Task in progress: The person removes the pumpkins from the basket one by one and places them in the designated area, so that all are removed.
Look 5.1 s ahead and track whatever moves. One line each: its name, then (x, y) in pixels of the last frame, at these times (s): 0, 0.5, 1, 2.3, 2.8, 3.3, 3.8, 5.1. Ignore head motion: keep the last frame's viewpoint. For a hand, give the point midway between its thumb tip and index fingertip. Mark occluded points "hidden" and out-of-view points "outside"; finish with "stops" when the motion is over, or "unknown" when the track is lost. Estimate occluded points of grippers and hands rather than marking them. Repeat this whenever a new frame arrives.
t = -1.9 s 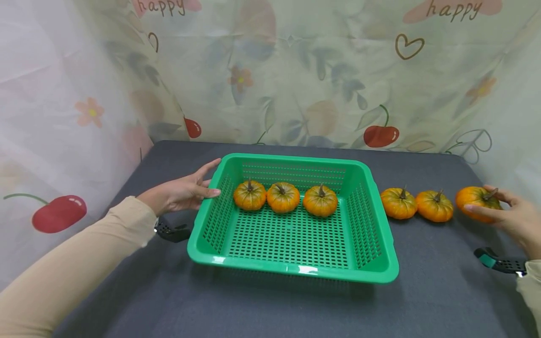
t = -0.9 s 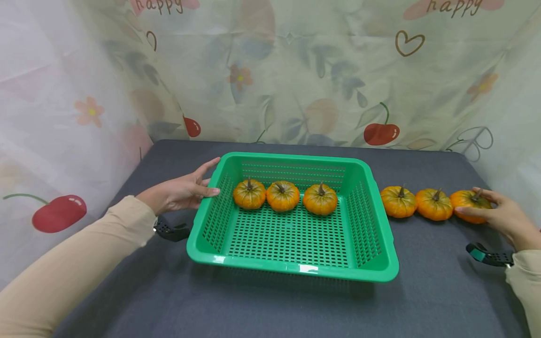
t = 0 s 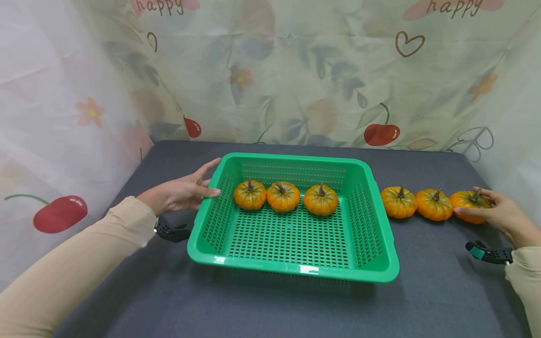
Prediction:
small orange pumpkin: (320, 200) (320, 200) (320, 200) (320, 200) (320, 200) (319, 202) (316, 207) (339, 167)
right hand: (460, 195) (466, 191) (470, 168) (343, 160) (317, 182) (311, 195) (307, 205) (328, 164)

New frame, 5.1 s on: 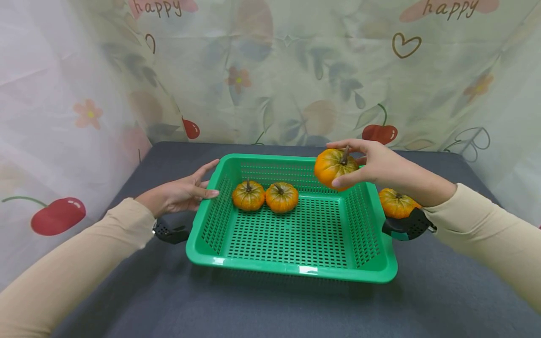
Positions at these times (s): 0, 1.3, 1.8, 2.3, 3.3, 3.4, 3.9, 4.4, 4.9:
small orange pumpkin: (336, 168) (416, 176) (419, 200) (413, 227) (409, 237) stops
right hand: (326, 165) (403, 169) (407, 193) (402, 219) (396, 229) (397, 229) (398, 230) (405, 222) (402, 204)

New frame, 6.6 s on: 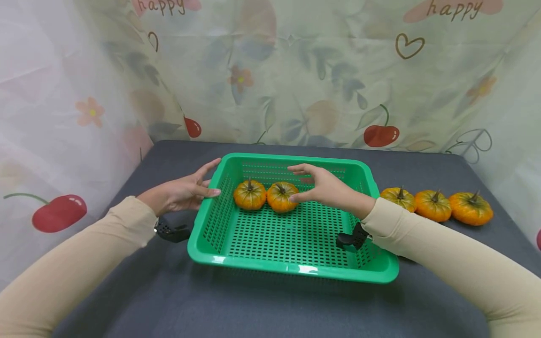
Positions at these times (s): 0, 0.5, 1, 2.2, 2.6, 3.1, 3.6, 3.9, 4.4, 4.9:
small orange pumpkin: (282, 197) (282, 197) (281, 198) (305, 168) (334, 159) (375, 158) (415, 167) (435, 181) (456, 208) (459, 229)
right hand: (288, 181) (281, 191) (278, 197) (302, 169) (328, 159) (368, 157) (405, 164) (422, 178) (442, 201) (445, 223)

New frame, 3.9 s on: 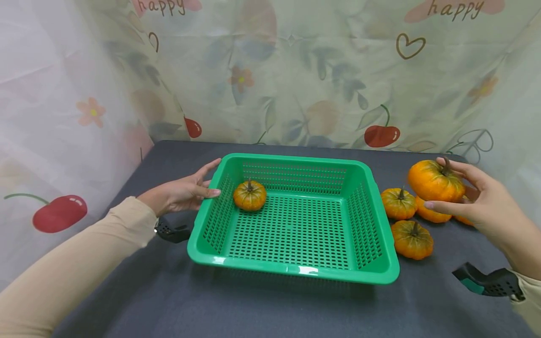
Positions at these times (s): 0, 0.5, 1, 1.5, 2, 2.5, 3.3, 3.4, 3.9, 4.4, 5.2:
small orange pumpkin: (436, 182) (457, 209) (460, 230) (454, 240) (452, 239) (453, 239) (452, 241) (451, 241) (451, 242) (455, 239) (455, 239)
right hand: (423, 178) (443, 201) (446, 224) (440, 232) (440, 233) (440, 232) (439, 231) (439, 231) (438, 231) (445, 224) (425, 163)

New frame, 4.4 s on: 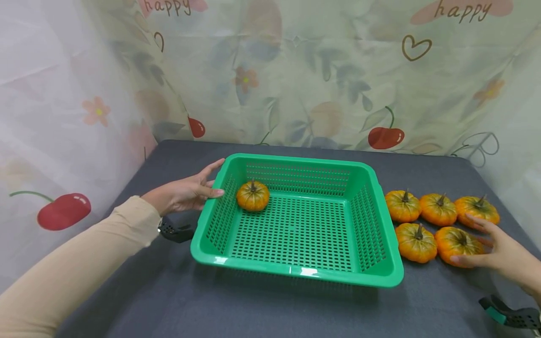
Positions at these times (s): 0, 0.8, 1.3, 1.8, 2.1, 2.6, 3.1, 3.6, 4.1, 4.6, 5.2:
small orange pumpkin: (253, 195) (253, 195) (253, 195) (253, 195) (253, 195) (253, 195) (252, 195) (252, 196) (253, 197) (255, 194) (261, 180)
right hand: (450, 227) (431, 165) (362, 145) (305, 162) (286, 176) (267, 189) (257, 192) (253, 195) (254, 196) (256, 192) (259, 181)

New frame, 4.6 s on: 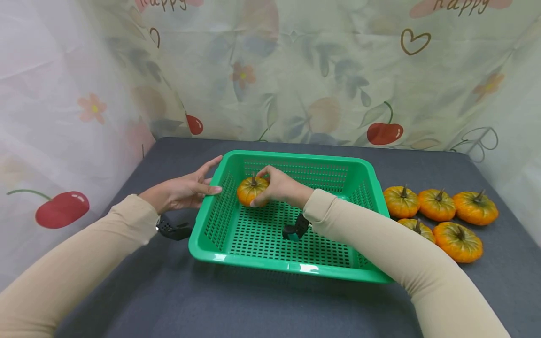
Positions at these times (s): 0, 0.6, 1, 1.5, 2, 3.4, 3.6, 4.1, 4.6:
small orange pumpkin: (253, 192) (259, 178) (277, 169) (319, 166) (370, 159) (476, 202) (487, 210) (509, 231) hidden
right hand: (255, 189) (257, 178) (272, 169) (311, 165) (363, 157) (463, 192) (477, 195) (500, 216) unknown

